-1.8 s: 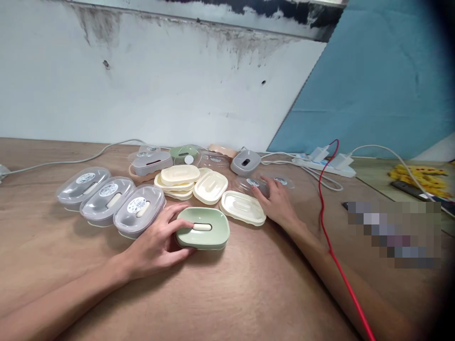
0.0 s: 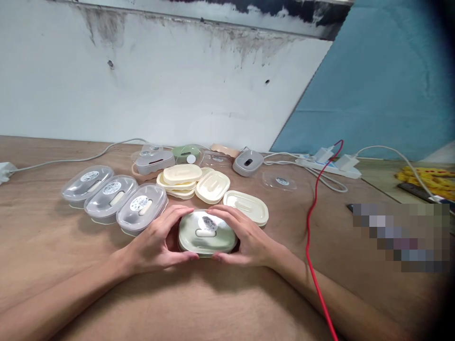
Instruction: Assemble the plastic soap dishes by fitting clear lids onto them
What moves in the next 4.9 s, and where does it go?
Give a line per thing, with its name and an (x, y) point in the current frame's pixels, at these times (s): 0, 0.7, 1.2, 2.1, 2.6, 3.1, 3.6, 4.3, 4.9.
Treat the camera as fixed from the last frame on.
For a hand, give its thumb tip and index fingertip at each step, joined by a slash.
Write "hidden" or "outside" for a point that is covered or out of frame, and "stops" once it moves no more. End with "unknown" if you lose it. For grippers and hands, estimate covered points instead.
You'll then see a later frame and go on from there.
green soap dish: (207, 235) (206, 235) (206, 236) (191, 224) (175, 215) (152, 209) (143, 208) (145, 214) (143, 217)
clear lid with sticker: (207, 230) (206, 231) (205, 232) (191, 218) (175, 209) (154, 205) (144, 202) (144, 206) (142, 208)
grey lidded soap dish: (142, 208) (142, 208) (142, 208) (142, 208) (142, 208) (119, 202) (110, 200) (99, 199) (99, 199)
grey lidded soap dish: (111, 197) (111, 197) (111, 197) (111, 197) (111, 197) (88, 192) (81, 190) stops
grey lidded soap dish: (87, 184) (87, 184) (87, 184) (87, 184) (87, 184) (69, 178) (65, 175) stops
cream soap dish base: (246, 207) (246, 207) (246, 207) (246, 207) (246, 207) (242, 209) (217, 226) (213, 221) (213, 221)
left hand: (195, 255)/(198, 211) (197, 259)/(199, 212) (195, 257)/(193, 211) (187, 247)/(207, 230) (182, 232)/(188, 232) (164, 220)/(172, 212) (163, 213)/(165, 200) (155, 199)/(159, 184) (156, 208)/(156, 189)
right hand: (213, 257)/(206, 214) (212, 264)/(200, 222) (213, 261)/(200, 224) (218, 242)/(210, 235) (226, 217)/(220, 203) (231, 216)/(231, 197) (217, 244)/(214, 232) (217, 244)/(209, 220) (218, 236)/(208, 218)

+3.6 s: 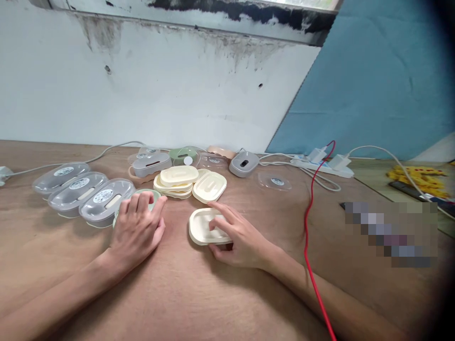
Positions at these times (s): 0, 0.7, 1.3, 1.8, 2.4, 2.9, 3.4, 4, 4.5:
green soap dish: (139, 209) (142, 216) (140, 219) (141, 218) (141, 219) (135, 216) stops
cream soap dish base: (212, 226) (209, 221) (208, 221) (208, 221) (206, 222) stops
left hand: (160, 214)/(161, 202) (152, 201)/(156, 186) (152, 210)/(152, 190) (153, 212)/(151, 191) (153, 216)/(151, 192) (187, 252)/(201, 230) (190, 248)/(202, 225) (188, 243)/(199, 222) (189, 241)/(200, 220)
right hand: (213, 244)/(210, 232) (213, 244)/(205, 220) (215, 236)/(204, 218) (213, 236)/(203, 218) (217, 238)/(201, 219) (219, 229)/(206, 210) (243, 185)/(243, 174) (242, 183)/(243, 171) (231, 194)/(226, 184)

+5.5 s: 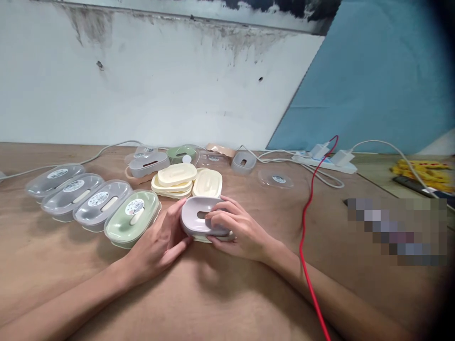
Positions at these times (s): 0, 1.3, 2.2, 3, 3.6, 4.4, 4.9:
cream soap dish base: (203, 238) (203, 246) (205, 248) hidden hidden hidden hidden
grey slotted soap dish tray: (206, 217) (207, 223) (207, 227) stops
clear lid with sticker: (276, 179) (276, 179) (276, 179) (276, 179) (265, 183) (241, 206) (238, 204)
left hand: (189, 238)/(190, 202) (190, 244)/(190, 205) (189, 246)/(199, 223) (188, 245)/(200, 228) (189, 245)/(198, 228) (190, 245)/(196, 224) (191, 246)/(193, 212)
right hand: (211, 236)/(212, 229) (209, 249)/(205, 207) (209, 254)/(203, 212) (218, 241)/(210, 206) (261, 178)/(266, 168) (233, 215)/(236, 185) (235, 213)/(232, 185)

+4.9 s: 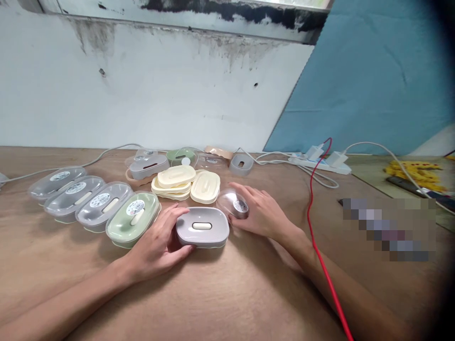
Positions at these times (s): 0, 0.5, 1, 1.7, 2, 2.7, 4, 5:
grey slotted soap dish tray: (203, 227) (206, 237) (205, 236) (205, 238) (205, 238) (204, 237) (188, 226) (176, 222)
clear lid with sticker: (235, 204) (207, 232) (206, 233) (207, 235) (207, 235) (206, 233) (187, 222) (175, 216)
left hand: (189, 245)/(191, 212) (192, 253)/(188, 204) (192, 255)/(191, 207) (191, 255)/(195, 215) (191, 255)/(195, 215) (190, 254)/(196, 216) (187, 255)/(197, 226) (189, 235)/(191, 219)
right hand: (232, 213)/(229, 185) (213, 257)/(200, 221) (207, 262)/(195, 221) (208, 265)/(197, 218) (208, 267)/(196, 218) (206, 267)/(198, 215) (207, 255)/(208, 239) (213, 208)/(211, 196)

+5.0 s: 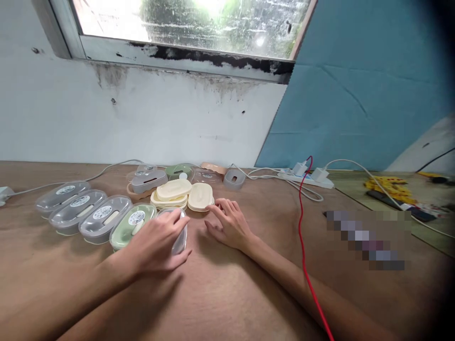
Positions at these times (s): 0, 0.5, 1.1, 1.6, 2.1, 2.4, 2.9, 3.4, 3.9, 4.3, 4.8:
grey slotted soap dish tray: (173, 233) (159, 216) stops
cream soap dish base: (200, 196) (200, 195) (216, 189) (215, 216) (222, 192) (223, 204) (216, 225) (216, 240) (210, 242) (211, 248) hidden
grey slotted soap dish tray: (149, 180) (149, 180) (153, 178) (150, 165) (212, 215) (200, 209) (199, 208) (203, 217) (212, 219) (208, 229) (209, 230)
left hand: (185, 244)/(187, 230) (183, 201)/(176, 207) (157, 187)/(149, 171) (158, 171)/(142, 164) (214, 237)/(204, 198) (201, 225)/(193, 197) (201, 221)/(193, 198) (206, 238)/(198, 203) (210, 247)/(200, 204) (207, 248)/(202, 221) (194, 246)/(197, 232)
right hand: (207, 220)/(205, 209) (199, 215)/(198, 205) (222, 194)/(217, 190) (225, 188)/(225, 203) (223, 198)/(221, 204) (226, 208)/(221, 205) (233, 215)/(217, 218) (219, 256)/(215, 210) (221, 239)/(214, 204) (216, 253)/(205, 212) (212, 254)/(200, 222)

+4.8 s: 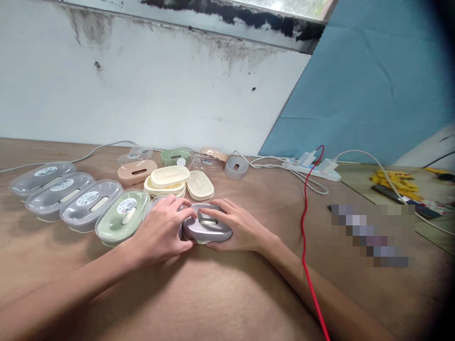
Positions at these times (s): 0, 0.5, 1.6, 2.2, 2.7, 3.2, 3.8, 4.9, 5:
clear lid with sticker: (181, 162) (181, 162) (181, 162) (185, 161) (225, 174) (213, 206) (212, 217) (206, 213) (205, 211)
left hand: (190, 238)/(194, 222) (202, 236)/(193, 229) (199, 230)/(191, 210) (199, 229)/(190, 208) (199, 230)/(190, 210) (201, 233)/(195, 199) (200, 235)/(196, 201) (196, 227)/(189, 207) (195, 226)/(190, 205)
right hand: (209, 246)/(198, 212) (206, 244)/(195, 209) (204, 173)/(199, 171) (195, 160)/(193, 163) (238, 184)/(236, 182) (230, 202)/(220, 189) (221, 205)/(212, 202) (208, 238)/(201, 206) (208, 235)/(201, 204)

